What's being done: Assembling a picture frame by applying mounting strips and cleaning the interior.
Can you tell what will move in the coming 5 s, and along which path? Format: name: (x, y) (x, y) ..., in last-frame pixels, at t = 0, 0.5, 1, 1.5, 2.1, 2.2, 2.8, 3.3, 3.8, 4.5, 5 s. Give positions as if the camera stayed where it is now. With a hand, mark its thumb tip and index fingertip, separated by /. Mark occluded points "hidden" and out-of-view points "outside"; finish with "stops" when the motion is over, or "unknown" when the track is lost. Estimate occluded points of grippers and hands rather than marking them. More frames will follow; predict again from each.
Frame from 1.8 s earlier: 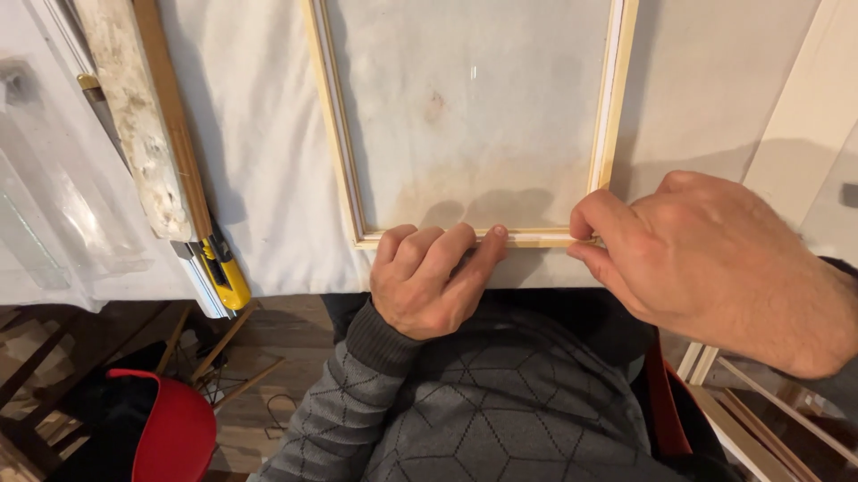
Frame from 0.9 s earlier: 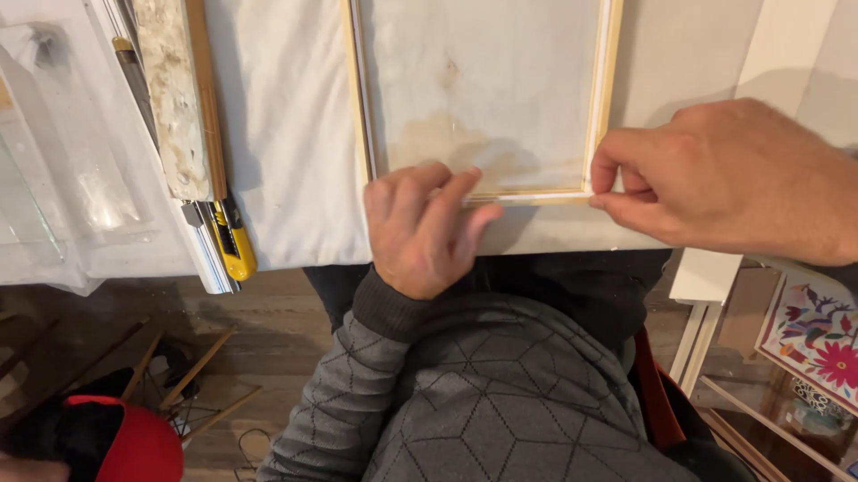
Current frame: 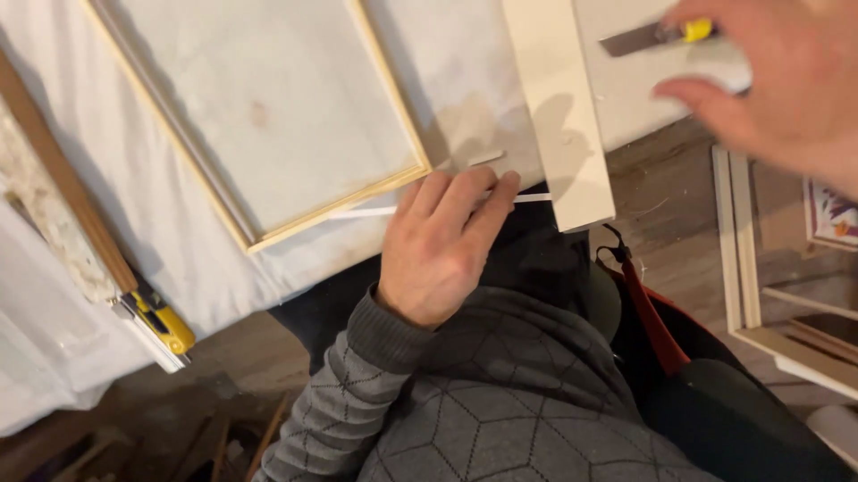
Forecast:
short white mounting strip: (442, 206) (466, 187) (462, 184) (440, 253) (366, 316) (365, 318) (373, 308) (375, 307) (376, 305) (382, 300) (384, 300)
yellow and black utility knife with extended blade: (704, 29) (736, 52) (665, 203) (663, 227) (611, 320) (612, 322) (632, 330) stops
left hand: (497, 219)/(514, 178) (507, 207)/(539, 163) (511, 190)/(541, 154) (502, 273)/(526, 224) (455, 358)/(463, 316) (457, 360)/(463, 318) (459, 350)/(463, 322) (463, 354)/(467, 324) stops
right hand: (653, 111)/(676, 49) (700, 97)/(720, 42) (645, 230)/(633, 171) (621, 233)/(609, 206) (516, 331)/(581, 292) (510, 326)/(582, 295) (505, 328)/(586, 307) (514, 332)/(585, 301) (511, 330)/(588, 306) (515, 324)/(592, 298) (517, 325)/(593, 297)

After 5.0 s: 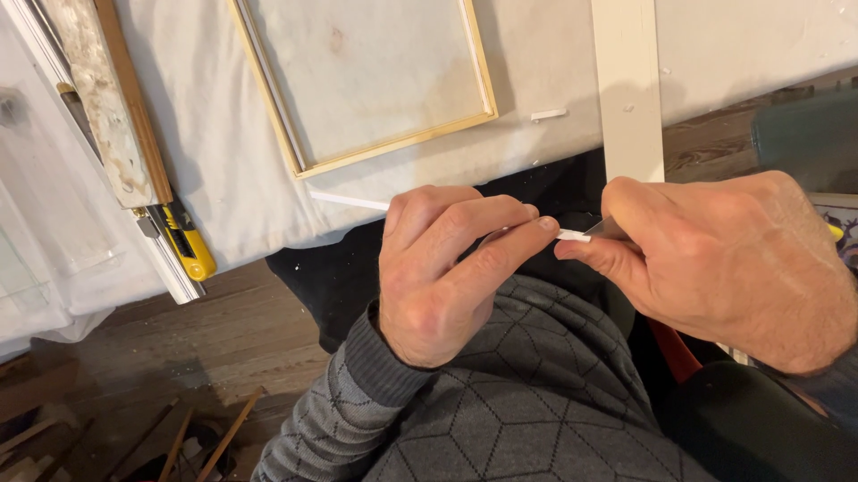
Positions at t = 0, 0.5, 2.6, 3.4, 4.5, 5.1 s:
short white mounting strip: (449, 216) (452, 216) (450, 177) (463, 164) (414, 181) (415, 178)
yellow and black utility knife with extended blade: (700, 232) (697, 231) hidden hidden (770, 44) (770, 44)
left hand: (530, 259)/(546, 222) (530, 256)/(546, 219) (479, 184)/(489, 148) (283, 196)/(278, 153) (476, 157)/(481, 122) (479, 162)/(479, 128)

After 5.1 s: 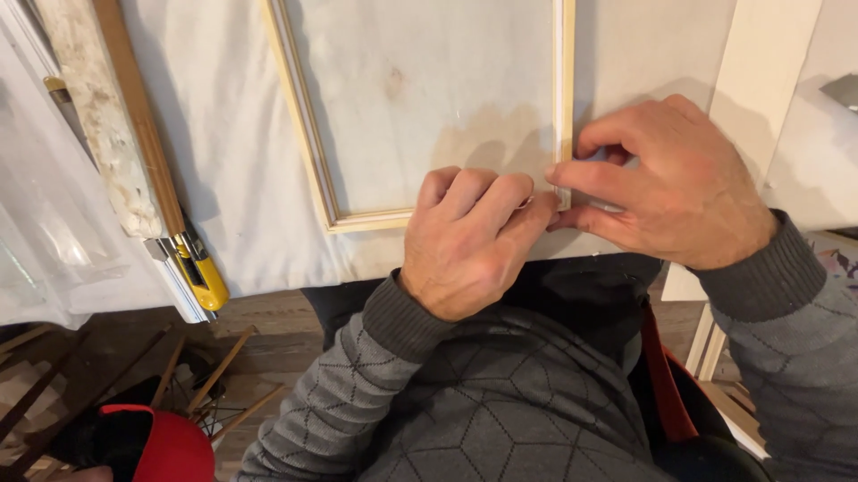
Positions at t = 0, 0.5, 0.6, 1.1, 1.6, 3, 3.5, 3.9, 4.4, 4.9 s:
light wooden picture frame: (429, 78) (429, 78) (429, 78) (429, 78) (450, 26) (390, 6) (396, 24) (397, 34) (395, 30) (405, 46)
left hand: (535, 231)/(546, 198) (265, 222)/(248, 191) (284, 219)/(263, 189) (318, 211)/(287, 185) (453, 295)/(413, 246) (318, 107)/(257, 56) (313, 190)/(289, 152) (280, 4)/(267, 1) (286, 2)/(271, 1) (324, 198)/(300, 157)
right hand: (563, 227)/(558, 174) (696, 166)/(691, 110) (658, 169)/(692, 129) (599, 190)/(611, 132) outside (516, 213)/(549, 115) (512, 230)/(549, 156) (511, 218)/(553, 154) (525, 203)/(564, 144) (536, 174)/(571, 134)

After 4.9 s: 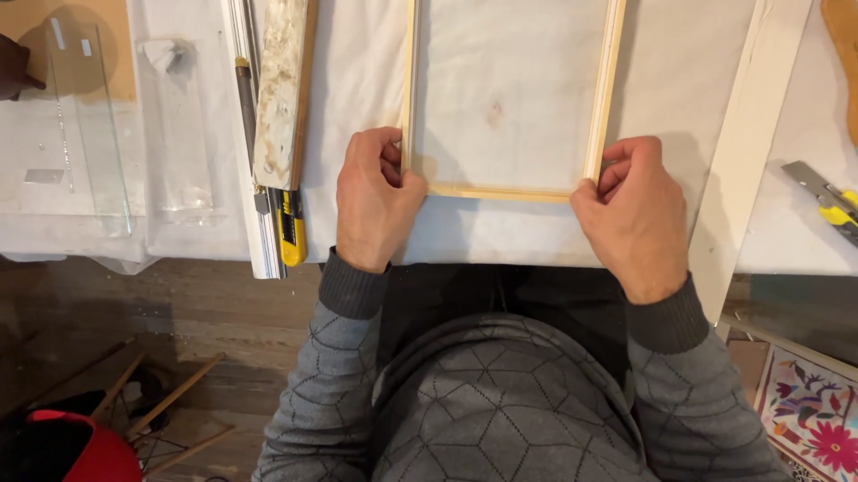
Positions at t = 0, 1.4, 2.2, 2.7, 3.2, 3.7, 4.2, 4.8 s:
long flat cream board: (744, 127) (744, 127) (744, 127) (744, 127) (778, 152) (788, 129) stops
left hand: (409, 175)/(399, 140) (375, 192)/(381, 168) (373, 197)/(366, 167) (378, 200)/(373, 171) (381, 194)/(370, 173) (383, 193)/(374, 174) (386, 192)/(377, 171) (397, 195)/(389, 176)
right hand: (583, 182)/(613, 155) (648, 181)/(658, 168) (621, 246)/(617, 247) (747, 289)/(748, 275) (714, 310)/(702, 332) (721, 333)/(722, 349) (763, 279)/(767, 243) (784, 275)/(761, 262)

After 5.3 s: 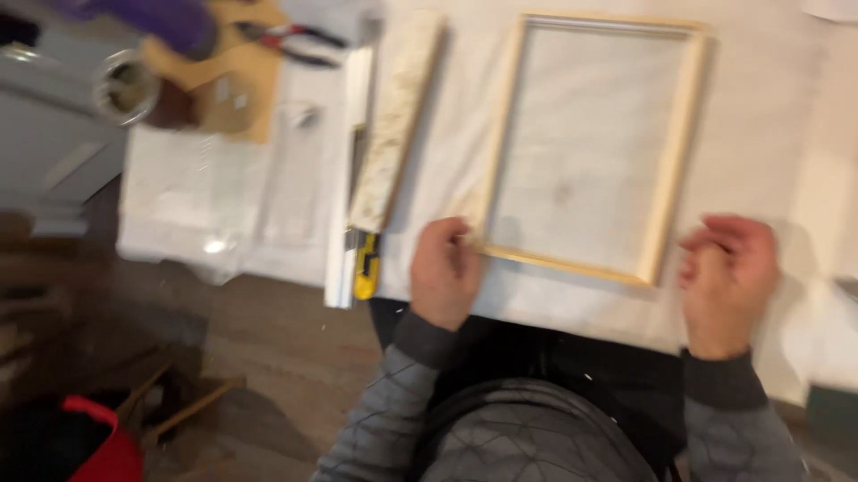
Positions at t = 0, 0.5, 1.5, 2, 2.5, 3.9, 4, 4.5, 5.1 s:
long white mounting strip: hidden hidden hidden hidden outside (699, 322) (698, 339) (656, 290) (634, 290)
left hand: (465, 243)/(462, 226) (435, 213)/(431, 193) outside (486, 8)/outside outside (536, 288)/(568, 289) (558, 302)/(592, 305) (438, 253)/(427, 216) (452, 271)/(445, 231)
right hand: (706, 250)/(704, 229) (699, 244)/(696, 230) outside unknown

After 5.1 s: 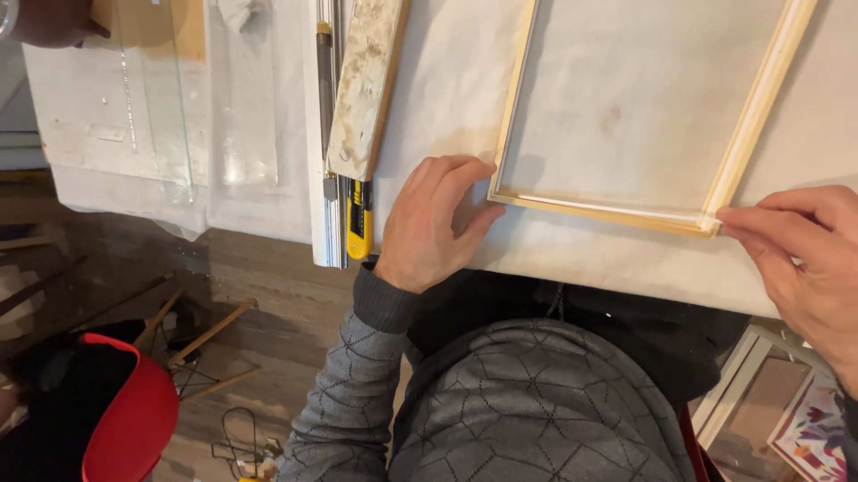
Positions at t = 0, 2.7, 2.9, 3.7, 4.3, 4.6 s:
yellow and black utility knife with extended blade: hidden hidden outside (693, 293) (693, 284) (692, 284)
long white mounting strip: (717, 221) (796, 222) (793, 221) (776, 223) stops
left hand: (496, 212)/(489, 165) (705, 230)/(725, 202) (704, 229)/(718, 203) (688, 222)/(701, 203) (694, 224)/(700, 200) (695, 224)/(699, 201)

